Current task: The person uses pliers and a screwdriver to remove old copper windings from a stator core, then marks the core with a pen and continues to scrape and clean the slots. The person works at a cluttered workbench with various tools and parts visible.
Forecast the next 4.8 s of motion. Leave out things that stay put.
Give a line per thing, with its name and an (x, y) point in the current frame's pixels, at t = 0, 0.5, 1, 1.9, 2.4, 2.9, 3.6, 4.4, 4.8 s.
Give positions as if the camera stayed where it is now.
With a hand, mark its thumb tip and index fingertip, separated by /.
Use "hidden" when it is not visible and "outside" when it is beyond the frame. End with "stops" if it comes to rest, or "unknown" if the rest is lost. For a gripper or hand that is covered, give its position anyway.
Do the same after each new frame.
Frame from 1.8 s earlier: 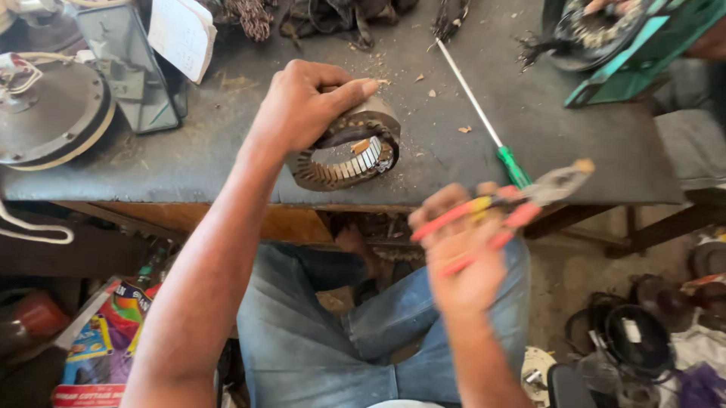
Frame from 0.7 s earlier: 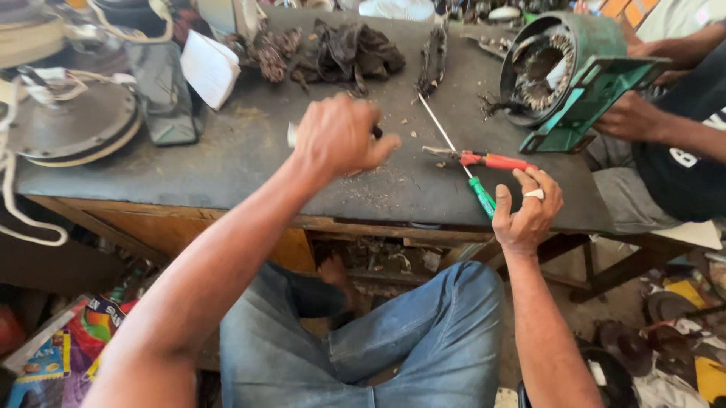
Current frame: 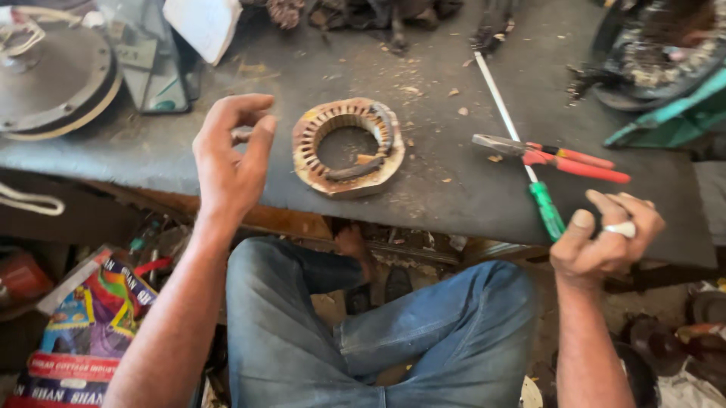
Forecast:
slotted metal stator core ring: (348, 146) (350, 143) (347, 147) (352, 155) (342, 184) stops
wooden drawer with metal handle: (454, 260) (454, 260) (454, 260) (454, 260) (454, 260) (456, 268) (454, 304) stops
dark marker pen with blue end: hidden hidden hidden hidden hidden hidden (501, 332) (498, 317) (502, 333)
black pen cap: hidden hidden hidden hidden hidden hidden (470, 330) (479, 312) (435, 335)
left hand: (270, 119)/(265, 96) (327, 164)/(331, 158) (391, 157)/(368, 151) (380, 142)/(374, 125) (461, 290)/(468, 258) (475, 338)/(471, 285) outside (432, 385)/(438, 364) (440, 349)/(434, 321)
right hand: (583, 208)/(594, 193) (587, 205)/(586, 199) (578, 213)/(583, 207) (576, 216)/(583, 209) (589, 211)/(593, 197) (597, 286)/(597, 285) (531, 331)/(525, 323) (518, 325)/(519, 310) (511, 342)/(501, 322)

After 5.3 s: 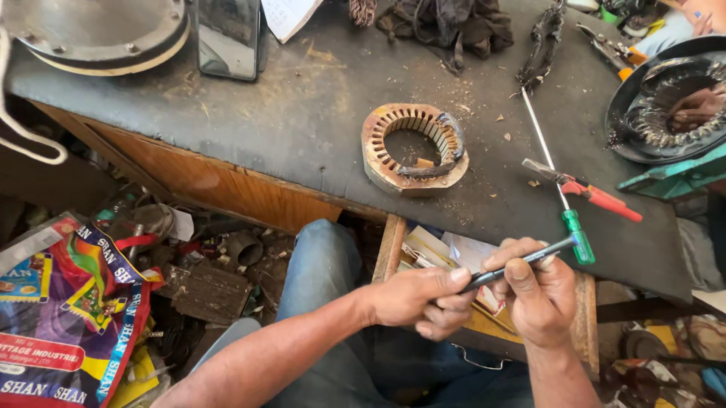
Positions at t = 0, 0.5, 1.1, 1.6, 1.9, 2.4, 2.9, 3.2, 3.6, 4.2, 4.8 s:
dark marker pen with blue end: (520, 262) (507, 221) (545, 160) (517, 164) (509, 152) (496, 144) (497, 144) (496, 143) (496, 143) (495, 145) (516, 142)
black pen cap: (472, 282) (453, 247) (393, 119) (451, 125) stops
left hand: (459, 267)/(440, 303) (435, 240)/(406, 283) (392, 139)/(382, 144) (444, 132)/(422, 147) (447, 145)/(423, 154) (454, 145)/(424, 157) stops
right hand: (515, 267)/(496, 266) (506, 230)/(479, 229) (532, 160)/(528, 161) (499, 161)/(491, 160) (487, 150)/(481, 153) (475, 142)/(475, 146) (474, 141)/(475, 146) (474, 142)/(475, 146) (472, 142)/(475, 147) (472, 141)/(475, 145) (493, 141)/(490, 145)

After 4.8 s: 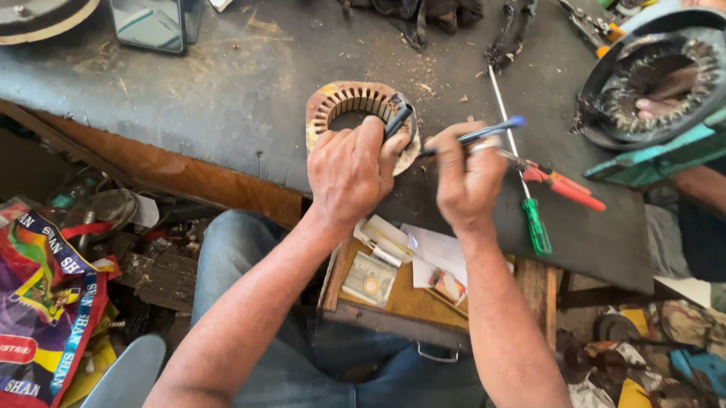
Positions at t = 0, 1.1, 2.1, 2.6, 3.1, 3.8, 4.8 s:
slotted metal stator core ring: (362, 127) (404, 180) (401, 148) (400, 140) (395, 137) (386, 135) (375, 132)
dark marker pen with blue end: (472, 136) (491, 351) (449, 202) stops
black pen cap: (397, 120) (438, 363) (346, 137) (348, 132) stops
left hand: (405, 135)/(375, 149) (447, 382)/(422, 368) (358, 155)/(356, 149) stops
right hand: (448, 133)/(447, 138) (469, 364)/(463, 354) (430, 191)/(435, 182) stops

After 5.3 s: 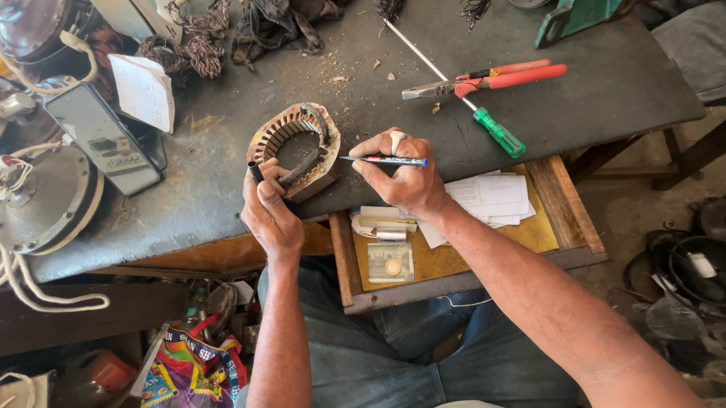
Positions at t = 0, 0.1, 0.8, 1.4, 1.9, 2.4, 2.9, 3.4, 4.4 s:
wooden drawer with metal handle: (459, 232) (459, 232) (459, 232) (459, 232) (459, 232) (459, 232) (459, 232) (463, 232) (397, 218)
dark marker pen with blue end: (385, 160) (384, 159) (415, 163) (490, 262) (507, 259) (512, 228) (514, 232) (497, 252) hidden
black pen cap: (255, 172) (254, 172) (285, 201) (422, 279) (463, 273) (472, 245) (473, 245) (484, 254) hidden
left hand: (263, 183)/(280, 178) (263, 182)/(280, 179) (292, 204)/(291, 204) (422, 295)/(398, 286) (464, 287)/(445, 284) (478, 255)/(458, 253) (479, 254)/(461, 249) (461, 298)/(449, 264) (273, 159)/(253, 143)
right hand: (358, 165)/(357, 155) (358, 166)/(357, 156) (381, 171)/(379, 162) (456, 281)/(450, 271) (503, 267)/(499, 257) (515, 223)/(517, 214) (539, 217)/(546, 209) (534, 291)/(519, 244) (451, 165)/(472, 123)

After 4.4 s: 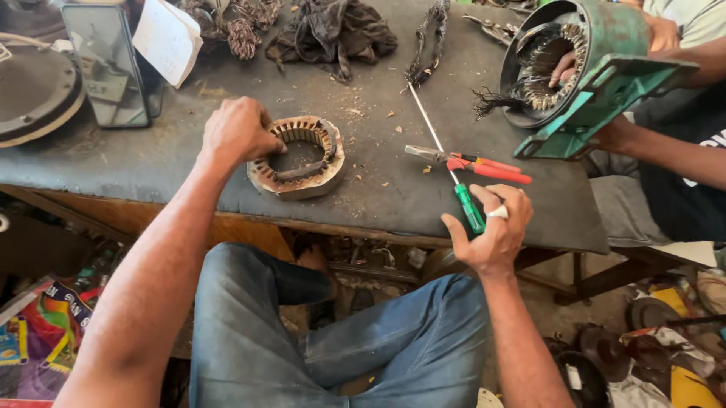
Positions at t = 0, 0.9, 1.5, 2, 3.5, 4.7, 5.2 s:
slotted metal stator core ring: (296, 156) (385, 164) (393, 167) (379, 152) (384, 169) (383, 172) (350, 149)
long green-handled screwdriver: (446, 159) (468, 177) (529, 285) (478, 273) (457, 274) (465, 279) (465, 263)
left hand: (281, 149)/(267, 126) (428, 143)/(406, 124) (440, 149)/(406, 131) (415, 128)/(391, 108) (426, 170)/(410, 142) (429, 227)/(439, 190) (379, 117)/(355, 109)
right hand: (445, 213)/(475, 185) (466, 200)/(469, 172) (560, 355)/(550, 327) (503, 339)/(498, 311) (476, 297)/(468, 276) (502, 339)/(487, 290) (475, 307)/(474, 282)

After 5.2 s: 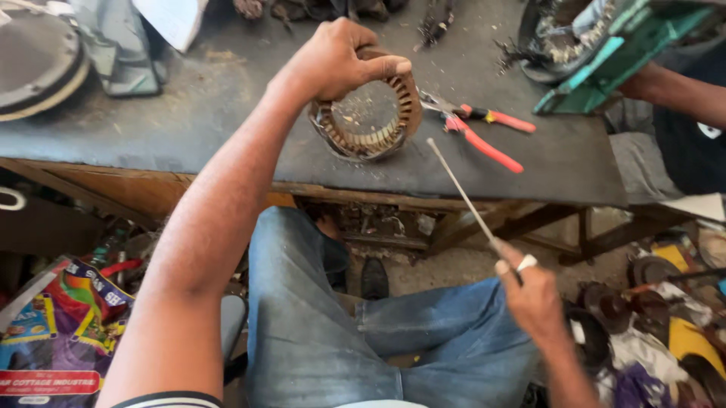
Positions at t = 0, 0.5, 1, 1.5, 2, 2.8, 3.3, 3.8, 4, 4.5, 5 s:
slotted metal stator core ring: (365, 108) (352, 103) (354, 98) (371, 106) (388, 109) (444, 142) (375, 114) (367, 90) (374, 94) stops
long green-handled screwdriver: (481, 222) (422, 235) (412, 217) (376, 241) (367, 257) (380, 278) (429, 262) (406, 244) (408, 239) (399, 242) (408, 239)
left hand: (405, 68)/(374, 61) (372, 46)/(344, 75) (369, 41)/(345, 77) (382, 47)/(349, 75) (413, 63)/(370, 74) (478, 135)/(450, 120) (394, 75)/(375, 23) (420, 59)/(386, 37) (422, 72)/(396, 49) (412, 61)/(384, 44) (418, 61)/(390, 49)
right hand: (497, 263)/(495, 239) (448, 275)/(447, 251) (426, 258)/(431, 234) (373, 270)/(360, 278) (368, 279)/(352, 294) (381, 287)/(366, 307) (424, 288)/(410, 299) (414, 281)/(399, 293) (413, 264)/(399, 276) (405, 275)/(391, 286) (409, 271)/(402, 288)

